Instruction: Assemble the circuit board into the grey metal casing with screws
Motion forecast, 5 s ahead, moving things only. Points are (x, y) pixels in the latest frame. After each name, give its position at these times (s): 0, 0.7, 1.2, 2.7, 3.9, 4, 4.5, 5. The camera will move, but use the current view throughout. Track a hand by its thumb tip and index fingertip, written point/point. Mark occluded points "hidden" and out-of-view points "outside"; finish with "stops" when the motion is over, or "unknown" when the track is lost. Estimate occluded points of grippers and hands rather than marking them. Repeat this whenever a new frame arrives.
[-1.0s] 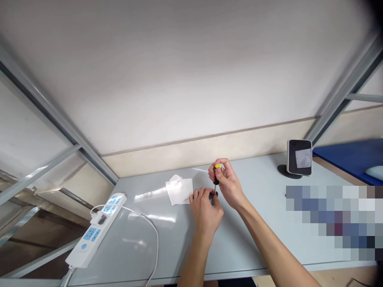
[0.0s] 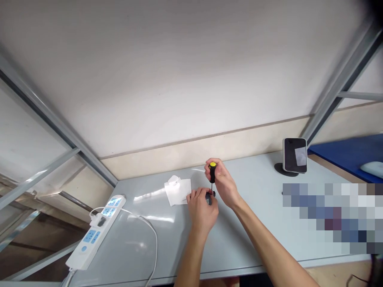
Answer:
black and yellow screwdriver: (212, 175) (229, 184) (226, 201) (226, 202) (228, 168) (228, 168) (223, 165) (215, 166)
grey metal casing: (208, 197) (212, 199) (211, 199) (203, 199) (211, 189) stops
left hand: (210, 196)/(213, 195) (210, 194)/(214, 197) (208, 198)/(213, 199) (181, 198)/(182, 191) (203, 187)/(204, 184) (202, 187)/(204, 185) (211, 197)/(211, 186) (215, 196)/(212, 181)
right hand: (213, 164)/(207, 166) (232, 168)/(231, 166) (214, 199)/(208, 189) (211, 197)/(208, 190) (232, 154)/(231, 155) (231, 155)/(230, 156) (223, 156)/(226, 152) (213, 164)/(214, 157)

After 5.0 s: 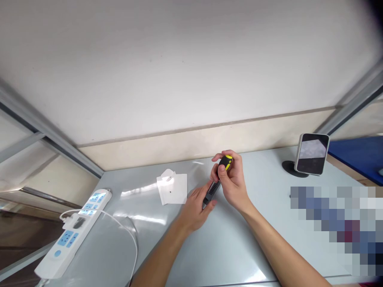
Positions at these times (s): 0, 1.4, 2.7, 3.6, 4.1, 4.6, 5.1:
black and yellow screwdriver: (222, 167) (204, 178) (199, 178) (200, 177) (213, 172) (225, 168) (241, 168)
small black screw: hidden hidden hidden hidden hidden (202, 194) (191, 193)
left hand: (215, 200)/(213, 181) (215, 199)/(215, 196) (214, 199)/(215, 197) (215, 199)/(217, 195) (208, 197)/(212, 193) (208, 192)/(210, 194) (168, 189)/(173, 191)
right hand: (219, 165)/(222, 155) (210, 166)/(200, 170) (204, 166)/(200, 171) (203, 170)/(198, 169) (219, 157)/(210, 163) (231, 151)/(234, 150) (255, 148)/(254, 149)

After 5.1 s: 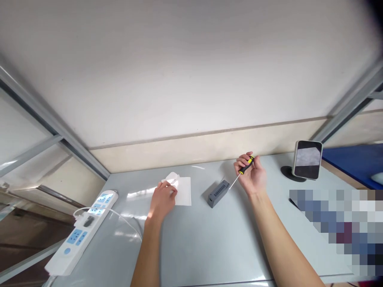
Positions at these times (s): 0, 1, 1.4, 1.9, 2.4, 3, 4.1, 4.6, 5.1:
black and yellow screwdriver: (242, 171) (236, 168) (236, 167) (231, 169) (225, 176) (230, 178) (229, 176) (226, 176) (225, 179)
grey metal casing: (218, 193) (212, 203) (213, 202) (212, 202) (213, 203) stops
small black screw: (195, 193) (177, 192) stops
left hand: (173, 191)/(178, 193) (212, 206)/(217, 195) (212, 205)/(208, 198) (212, 205)/(209, 198) (210, 204)/(210, 199) (211, 204)/(211, 198) (223, 201)/(222, 199) (223, 201)/(221, 198) (222, 202)/(218, 199)
right hand: (254, 152)/(253, 154) (242, 154)/(238, 145) (240, 155)/(234, 149) (234, 158)/(226, 152) (230, 166)/(223, 167) (236, 167)/(230, 171) (237, 166)/(230, 167) (234, 165)/(226, 168) (232, 167)/(224, 171)

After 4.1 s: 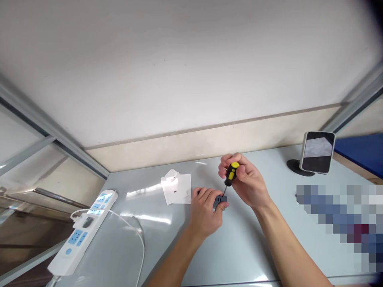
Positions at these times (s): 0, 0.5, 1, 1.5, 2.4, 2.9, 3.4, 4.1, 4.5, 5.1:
black and yellow screwdriver: (230, 175) (227, 176) (226, 179) (230, 179) (228, 177) (231, 177) (229, 171) (238, 167) (238, 168) (241, 177)
left hand: (225, 200)/(224, 198) (225, 200)/(223, 197) (224, 201)/(219, 198) (218, 202)/(220, 200) (218, 201)/(219, 199) (218, 201)/(219, 200) (217, 202)/(219, 202) (219, 201)/(219, 202) stops
right hand: (239, 165)/(231, 166) (235, 164)/(227, 167) (233, 166)/(225, 170) (237, 166)/(228, 171) (233, 168)/(223, 171) (233, 159)/(227, 167) (235, 155)/(228, 160) (249, 151)/(240, 152) (245, 151)/(237, 153) (249, 150)/(253, 164)

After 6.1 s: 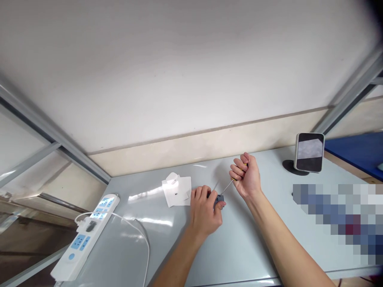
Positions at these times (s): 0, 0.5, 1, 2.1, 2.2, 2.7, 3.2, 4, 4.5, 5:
black and yellow screwdriver: (236, 177) (235, 177) (241, 174) (228, 185) (222, 186) (236, 195) (230, 171) (220, 172) stops
small black screw: hidden (219, 195) hidden (175, 192) stops
left hand: (220, 200)/(217, 202) (217, 198)/(219, 197) (175, 188)/(178, 190) (201, 195)/(195, 189) (199, 193)/(193, 190) (202, 204)/(205, 190) (202, 199)/(204, 192) (214, 204)/(213, 190) (216, 204)/(217, 194) (216, 203)/(219, 196)
right hand: (242, 152)/(248, 165) (242, 153)/(247, 165) (249, 156)/(255, 163) (215, 174)/(214, 173) (210, 185)/(206, 181) (212, 180)/(214, 185) (224, 159)/(221, 159) (227, 162)/(217, 158) (224, 164)/(213, 159) (223, 165)/(213, 159)

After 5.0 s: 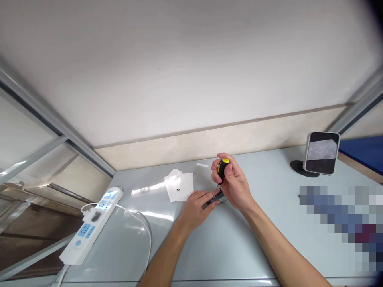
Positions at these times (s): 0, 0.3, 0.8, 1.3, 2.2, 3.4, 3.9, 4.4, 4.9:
black and yellow screwdriver: (221, 170) (218, 177) (217, 176) (211, 178) (208, 176) (203, 175) (199, 175) (204, 176) (202, 177)
left hand: (218, 201)/(221, 194) (217, 200)/(220, 194) (215, 198)/(219, 192) (222, 204)/(211, 181) (222, 202)/(219, 181) (222, 204)/(217, 189) stops
right hand: (227, 162)/(217, 157) (223, 168)/(213, 167) (217, 174)/(212, 172) (215, 173)/(207, 170) (215, 170)/(203, 165) (208, 166)/(201, 167) (203, 169)/(196, 167) (208, 165)/(200, 166) (207, 166)/(197, 168)

